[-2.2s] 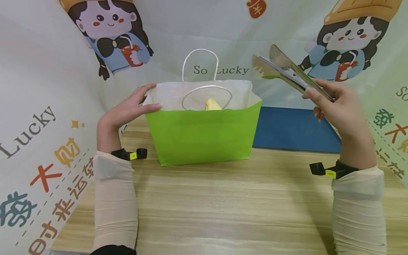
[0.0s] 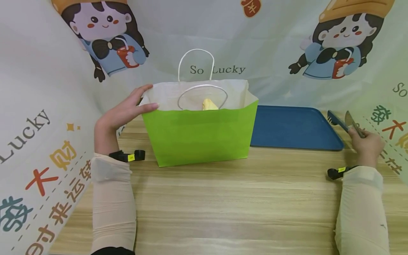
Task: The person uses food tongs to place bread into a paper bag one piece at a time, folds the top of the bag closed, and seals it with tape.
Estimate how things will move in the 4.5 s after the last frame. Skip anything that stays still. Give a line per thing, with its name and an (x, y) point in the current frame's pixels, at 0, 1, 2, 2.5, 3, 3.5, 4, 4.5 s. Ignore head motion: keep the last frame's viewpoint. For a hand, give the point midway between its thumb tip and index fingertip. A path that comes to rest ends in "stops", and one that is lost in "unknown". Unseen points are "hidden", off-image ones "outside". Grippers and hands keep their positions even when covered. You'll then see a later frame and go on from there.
green paper bag: (200, 127) (200, 127) (200, 127) (200, 127) (200, 127) (197, 130) (196, 124) (196, 112)
yellow bread wedge: (209, 106) (209, 106) (209, 106) (209, 106) (209, 106) (211, 111) (210, 104) (206, 93)

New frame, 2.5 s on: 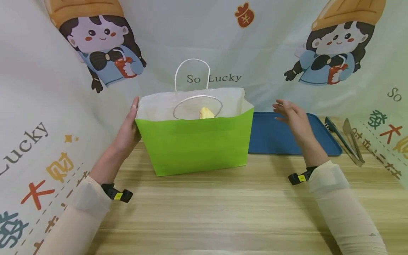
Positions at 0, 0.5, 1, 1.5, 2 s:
green paper bag: (196, 136) (196, 136) (194, 138) (193, 131) (193, 119)
yellow bread wedge: (207, 114) (207, 114) (208, 118) (207, 112) (203, 101)
left hand: (137, 102) (143, 134) (147, 143) (150, 132) (152, 119)
right hand: (270, 102) (247, 125) (241, 133) (233, 126) (226, 117)

